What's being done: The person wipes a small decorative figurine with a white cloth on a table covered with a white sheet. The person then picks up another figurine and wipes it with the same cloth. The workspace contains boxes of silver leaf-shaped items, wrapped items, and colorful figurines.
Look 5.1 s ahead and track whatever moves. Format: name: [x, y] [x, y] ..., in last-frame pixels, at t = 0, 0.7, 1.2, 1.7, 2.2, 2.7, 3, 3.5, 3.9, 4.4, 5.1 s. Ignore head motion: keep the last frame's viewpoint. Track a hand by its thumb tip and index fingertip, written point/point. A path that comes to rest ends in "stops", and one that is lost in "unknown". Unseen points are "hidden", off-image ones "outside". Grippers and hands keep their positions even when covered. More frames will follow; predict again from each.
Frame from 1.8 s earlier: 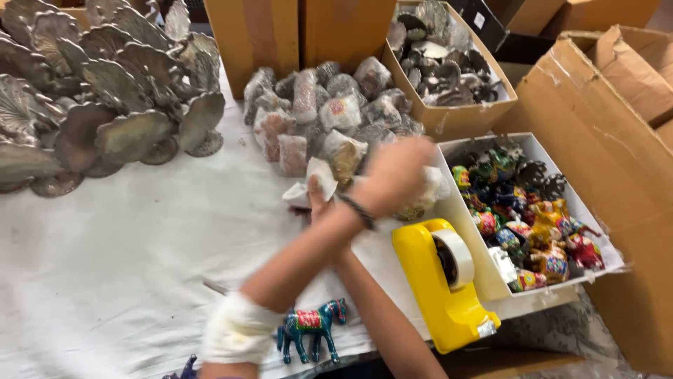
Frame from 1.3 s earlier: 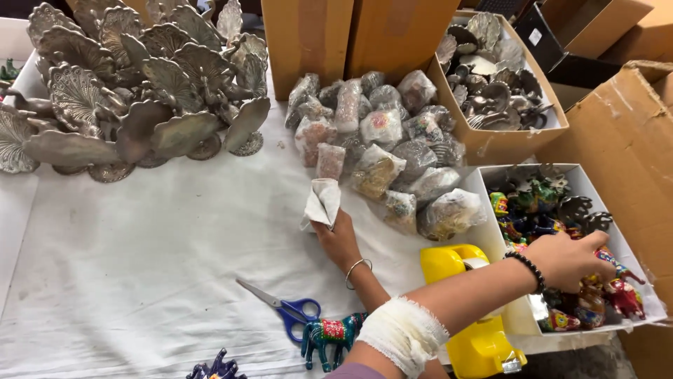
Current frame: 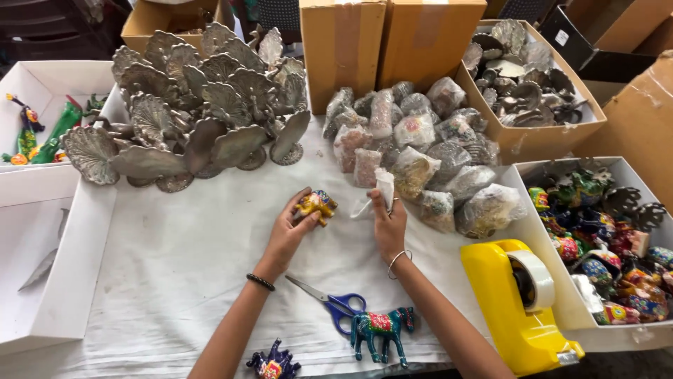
white wiping cloth: [383, 187] [330, 207] [350, 190] [322, 206] [348, 199] [316, 209] [339, 200] [331, 200] [336, 208] [320, 201] [357, 199]
yellow painted elephant figurine: [314, 205] [330, 223] [327, 213] [323, 222] [327, 207] [329, 213] [330, 216] [324, 219] [317, 207] [317, 231] [329, 211]
left hand: [316, 214]/[307, 189] [326, 229]/[322, 212] [331, 232]/[319, 198] [329, 226]/[317, 201] [327, 225]/[316, 198] [320, 220]/[315, 200] [320, 224]/[325, 199] [319, 222]/[324, 204] [317, 210]/[312, 198] [307, 207]/[305, 191] [327, 220]/[318, 193]
right hand: [377, 191]/[368, 189] [327, 244]/[323, 195] [339, 199]/[336, 197] [323, 237]/[313, 192] [336, 213]/[335, 192] [322, 223]/[321, 191] [342, 198]/[338, 192] [331, 210]/[327, 194] [325, 224]/[332, 193] [315, 242]/[313, 195] [344, 196]/[352, 192]

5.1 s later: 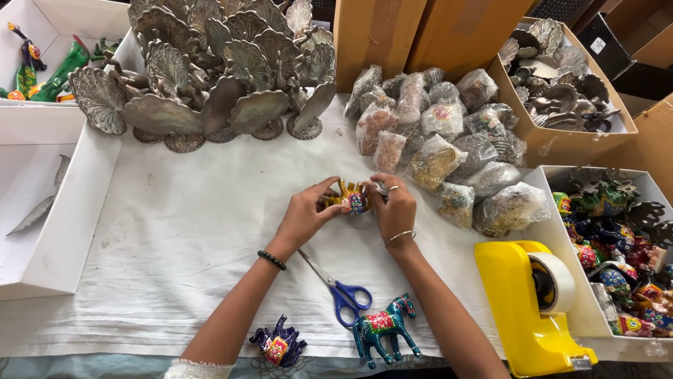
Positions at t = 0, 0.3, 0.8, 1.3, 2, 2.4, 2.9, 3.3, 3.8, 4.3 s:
white wiping cloth: [379, 189] [377, 193] [374, 199] [341, 196] [361, 194] [384, 180] [375, 188] [396, 169] [343, 218] [352, 193]
yellow painted elephant figurine: [351, 198] [334, 207] [359, 184] [339, 214] [341, 197] [321, 182] [335, 194] [339, 198] [329, 202] [335, 198]
left hand: [347, 207]/[339, 179] [338, 202]/[324, 160] [353, 221]/[340, 170] [330, 191]/[330, 185] [352, 222]/[340, 179] [341, 197]/[320, 178] [352, 204]/[319, 190] [351, 222]/[328, 175] [332, 210]/[334, 193] [337, 208]/[336, 192]
right hand: [366, 185]/[374, 182] [331, 221]/[334, 182] [355, 199]/[361, 177] [332, 225]/[335, 181] [354, 195]/[346, 173] [386, 183]/[385, 157] [392, 171]/[380, 165] [409, 170]/[401, 159] [343, 209]/[331, 187] [348, 199]/[348, 188]

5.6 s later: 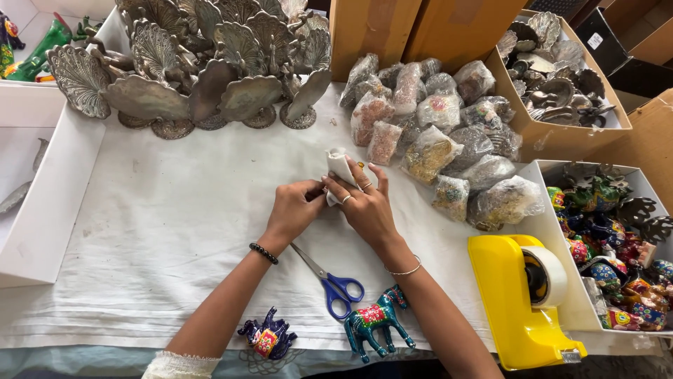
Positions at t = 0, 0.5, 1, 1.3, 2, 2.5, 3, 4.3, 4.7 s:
yellow painted elephant figurine: [342, 179] [335, 178] [329, 178] [326, 178] [330, 181] hidden hidden [327, 180] [321, 188]
left hand: [327, 194]/[326, 186] [331, 199]/[329, 196] [319, 184]/[320, 188] [313, 176]/[316, 186] [319, 179]/[321, 185] [326, 193]/[326, 191] [324, 190]/[325, 192] [317, 178]/[320, 177] [315, 181]/[320, 180]

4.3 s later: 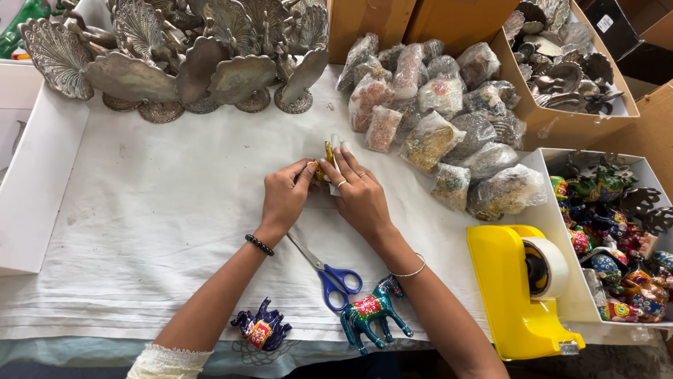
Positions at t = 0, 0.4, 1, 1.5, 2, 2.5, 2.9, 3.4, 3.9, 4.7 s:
white wiping cloth: [335, 158] [329, 156] [354, 164] [346, 162] [331, 156] [343, 174] [333, 157] [330, 160] [338, 157] [327, 164]
yellow painted elephant figurine: [325, 165] [319, 174] [352, 176] [338, 166] [318, 160] [331, 172] [317, 161] [323, 162] stops
left hand: [314, 164]/[318, 162] [313, 166]/[318, 166] [333, 180]/[330, 161] [330, 176]/[323, 167] [321, 164]/[309, 166] [335, 178]/[327, 174] [317, 162]/[312, 161] [321, 168]/[319, 165] [309, 159]/[311, 156] [316, 170]/[314, 160]
right hand: [338, 183]/[323, 155] [330, 189]/[314, 155] [358, 168]/[375, 132] [359, 165]/[366, 138] [334, 175]/[350, 137] [329, 190]/[343, 144] [338, 179]/[327, 152] [338, 186]/[320, 157] [335, 177]/[332, 151] [334, 183]/[326, 158]

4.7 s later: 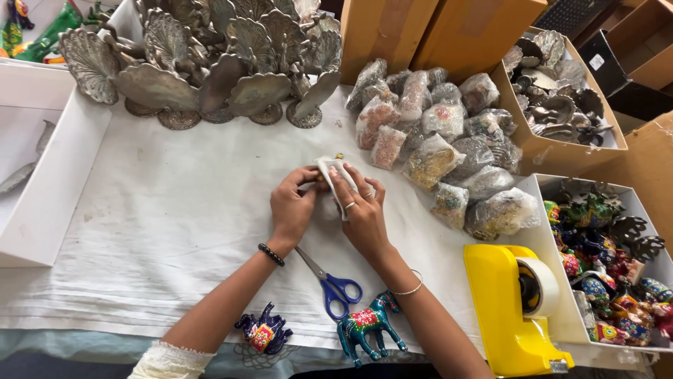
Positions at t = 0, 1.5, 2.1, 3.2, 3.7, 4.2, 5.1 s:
white wiping cloth: [333, 177] [357, 175] [353, 200] [352, 180] [360, 179] [362, 178] [342, 192]
yellow painted elephant figurine: [327, 177] [332, 189] [342, 187] [332, 179] [339, 192] [341, 193] [358, 189]
left hand: [322, 181]/[321, 172] [338, 192]/[330, 183] [333, 187]/[335, 176] [343, 195]/[327, 166] [344, 209]/[338, 173] [345, 209]/[340, 178] [338, 211]/[336, 159]
right hand: [339, 195]/[333, 171] [366, 183]/[372, 158] [340, 207]/[345, 170] [357, 197]/[355, 176] [360, 184]/[365, 177] [359, 189]/[361, 178] [335, 205]/[335, 192]

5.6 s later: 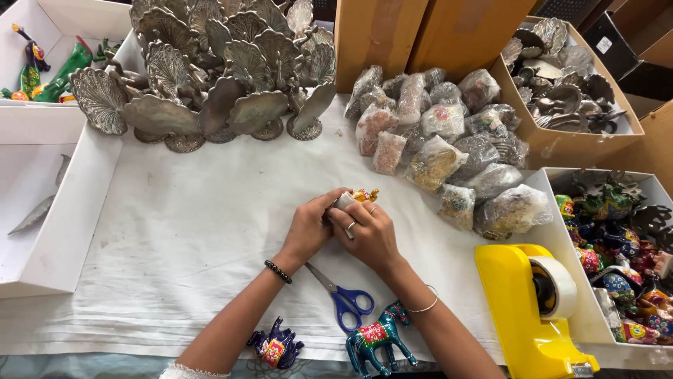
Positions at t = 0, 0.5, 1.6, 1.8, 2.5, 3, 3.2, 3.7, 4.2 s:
white wiping cloth: [345, 201] [353, 192] [377, 184] [366, 184] [362, 183] [354, 187] [369, 197] [348, 192] [339, 194]
yellow painted elephant figurine: [361, 197] [360, 190] [351, 200] [343, 201] [341, 187] [344, 191] [348, 189] [342, 185] [363, 194]
left hand: [341, 221]/[345, 188] [338, 216]/[341, 185] [350, 213]/[343, 183] [348, 208]/[340, 194] [337, 214]/[332, 183] [328, 206]/[332, 195] [326, 200]/[334, 190] [326, 205]/[333, 187] [327, 201]/[335, 182]
right hand: [340, 218]/[337, 207] [345, 212]/[343, 199] [388, 183]/[387, 180] [366, 198]/[366, 188] [362, 201]/[355, 185] [352, 206]/[347, 190] [370, 190]/[369, 174] [345, 212]/[338, 189] [341, 216]/[337, 198]

